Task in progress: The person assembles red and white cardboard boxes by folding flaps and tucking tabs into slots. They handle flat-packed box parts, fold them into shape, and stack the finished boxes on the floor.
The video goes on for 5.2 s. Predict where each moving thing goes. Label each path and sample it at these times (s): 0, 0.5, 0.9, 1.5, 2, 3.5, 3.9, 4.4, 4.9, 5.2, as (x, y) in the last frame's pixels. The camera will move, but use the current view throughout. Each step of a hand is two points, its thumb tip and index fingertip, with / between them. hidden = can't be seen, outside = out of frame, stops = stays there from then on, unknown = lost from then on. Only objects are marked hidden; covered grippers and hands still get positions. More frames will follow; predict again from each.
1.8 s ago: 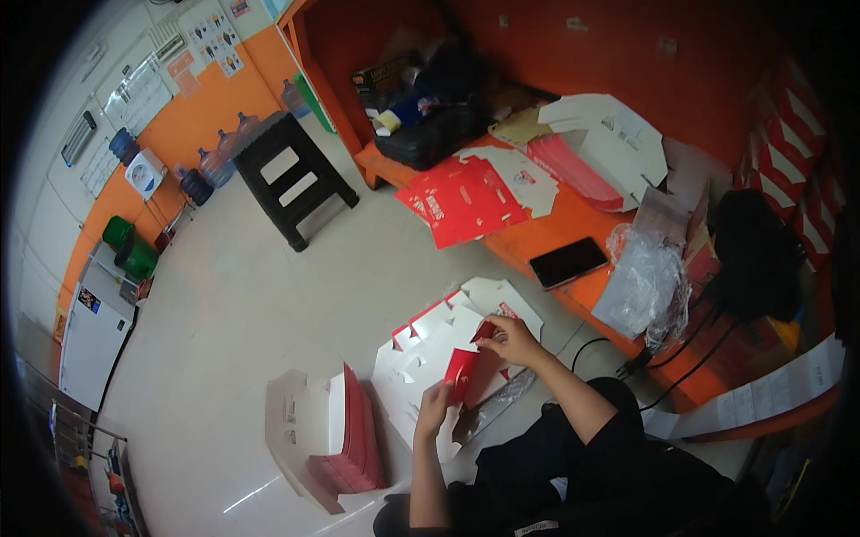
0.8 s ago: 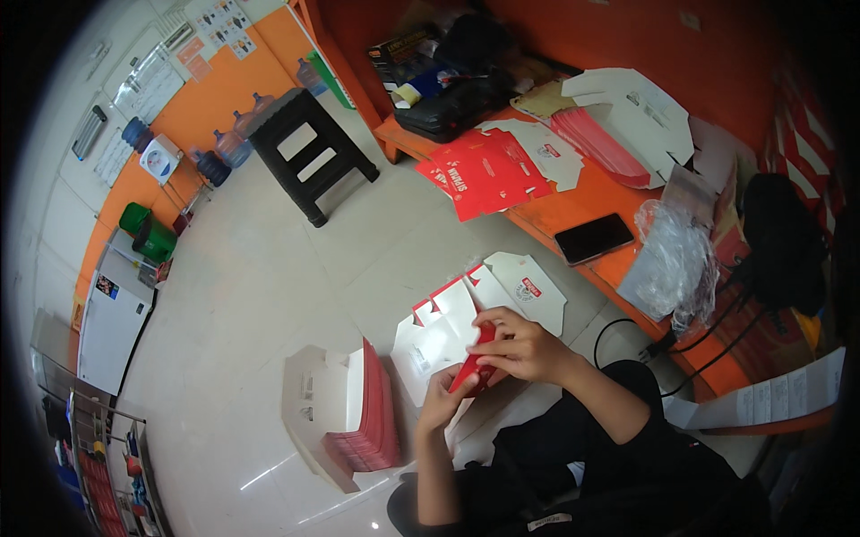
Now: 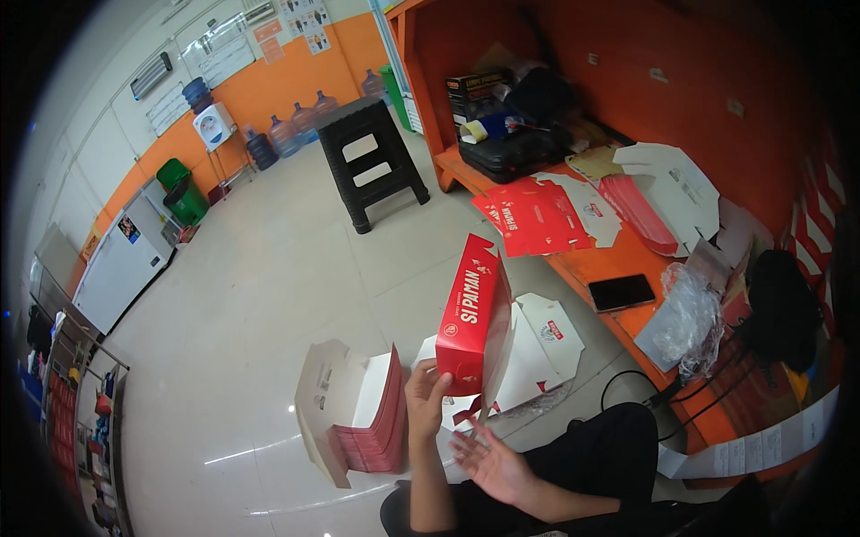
red and white cardboard box: (476, 320) (441, 333) (418, 313) (443, 326) (447, 346) (346, 368) (350, 385) (357, 389) (353, 396) (353, 396)
red and white cardboard box: (527, 357) (527, 357) (527, 357) (527, 357) (527, 357) (527, 357) (527, 357) (421, 379) (424, 393) (423, 404)
left hand: (443, 376)/(443, 364) (413, 372)/(413, 367) (407, 374)/(408, 368) (456, 377)/(450, 372) (452, 370)/(444, 356) (524, 403)/(519, 398) (525, 404)/(520, 397) (523, 398)/(517, 396) (527, 404)/(519, 402) (516, 398)/(514, 400)
right hand: (490, 427)/(467, 423) (456, 433)/(437, 437) (491, 383)/(487, 378) (472, 376)/(476, 380) (475, 419)/(471, 408) (350, 411)/(349, 406) (356, 426)/(351, 420) (358, 436)/(357, 422) (572, 408)/(563, 388) (563, 378)/(562, 365)

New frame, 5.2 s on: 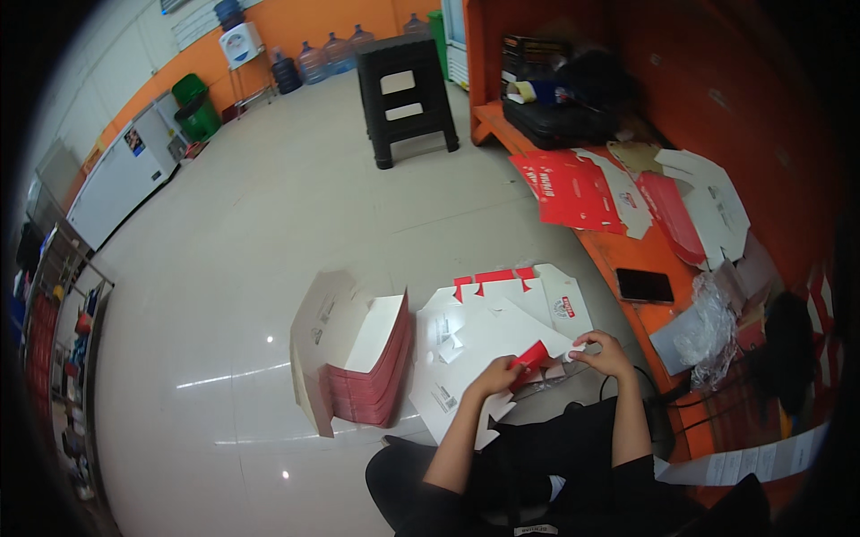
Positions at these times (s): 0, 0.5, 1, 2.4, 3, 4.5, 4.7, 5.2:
red and white cardboard box: (486, 360) (487, 358) (477, 350) (461, 362) (459, 371) (379, 330) (382, 330) (386, 334)
left hand: (525, 367)/(521, 368) (528, 371)/(526, 377) (531, 374)/(523, 375) (462, 427)/(458, 412) (513, 457)/(502, 450) (376, 416)/(347, 400) (372, 426)/(347, 423) (367, 418)/(359, 404)
right hand: (576, 357)/(577, 344) (558, 347)/(560, 340) (548, 358)/(549, 355) (589, 404)/(570, 407) (539, 453)/(548, 451) (346, 376)/(353, 371) (346, 377)/(364, 378) (344, 379)/(357, 378)

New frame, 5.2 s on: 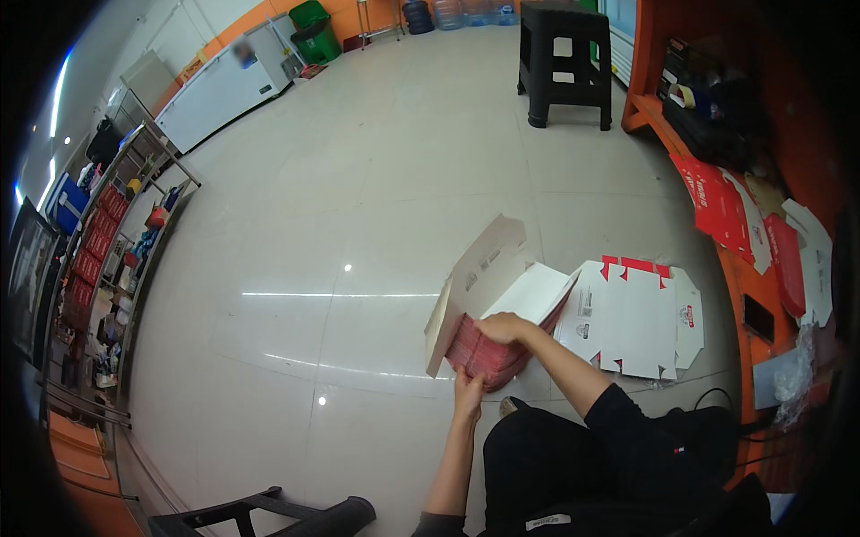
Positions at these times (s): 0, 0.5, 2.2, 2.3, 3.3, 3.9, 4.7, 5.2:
red and white cardboard box: (511, 293) (527, 330) (528, 410) stops
red and white cardboard box: (629, 318) (629, 318) (628, 321) (628, 321) (631, 350) hidden hidden (633, 387)
stack of nested red and white boxes: (494, 336) (507, 353) (468, 419) (468, 419) outside stops
left hand: (485, 376)/(477, 359) (472, 362)/(422, 371) (474, 411)/(428, 408) (474, 411)/(428, 408) (622, 429)/(621, 390) (721, 411)/(725, 371) (726, 410)/(722, 376) (702, 421)/(693, 395)
right hand: (475, 328)/(482, 331) (496, 365)/(491, 354) (643, 378)/(641, 367) (643, 377)/(641, 367) (667, 390)/(669, 388) (678, 408)/(681, 404) (673, 418)/(676, 412) (660, 441)/(662, 438)

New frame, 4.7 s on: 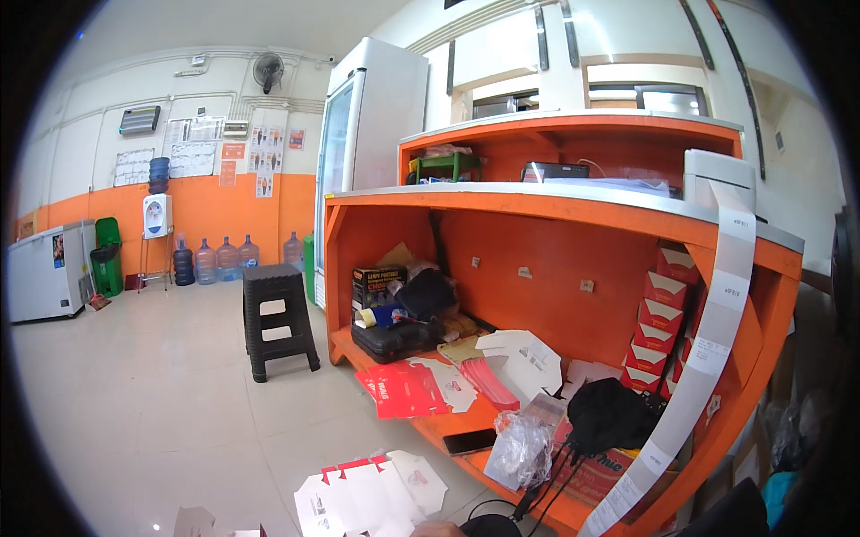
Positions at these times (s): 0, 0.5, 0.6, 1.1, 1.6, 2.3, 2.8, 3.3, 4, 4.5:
red and white cardboard box: hidden (366, 532) outside outside (375, 489) (325, 486) (340, 499) (338, 507) (235, 490) outside
left hand: (440, 513)/(421, 497) (423, 530)/(407, 520) outside/(398, 529) outside (346, 521)/(361, 510) outside/(322, 536) outside outside/(329, 535) outside unknown
right hand: outside outside outside outside outside (402, 533)/(394, 535) (388, 530)/(389, 534) outside (225, 536)/(216, 524) outside

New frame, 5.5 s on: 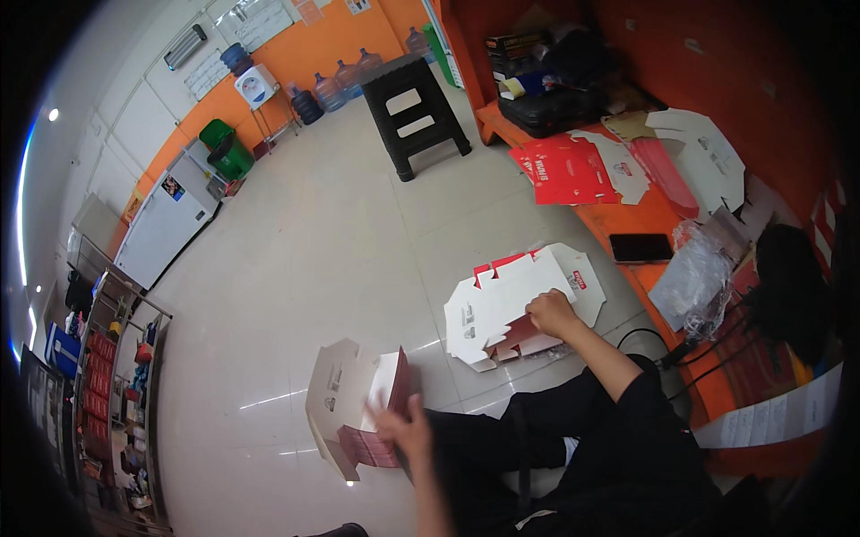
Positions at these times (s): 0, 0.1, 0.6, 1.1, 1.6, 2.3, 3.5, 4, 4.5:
red and white cardboard box: (511, 309) (509, 309) (509, 389) (503, 399) (512, 401) (490, 388) (436, 326) (414, 361) (420, 353)
left hand: (419, 396)/(377, 391) (477, 372)/(450, 348) (520, 388)/(521, 395) (540, 415)/(534, 415) (524, 401)/(525, 404) (533, 412)/(532, 410) (416, 382)/(399, 370) (418, 400)/(397, 393) (413, 394)/(404, 382)
right hand: (534, 316)/(534, 318) (533, 327)/(533, 327) (576, 362)/(580, 353) (538, 412)/(534, 407) (580, 373)/(582, 359) (548, 391)/(539, 387) (512, 360)/(503, 355) (463, 386)/(471, 382) (411, 376)/(411, 368)

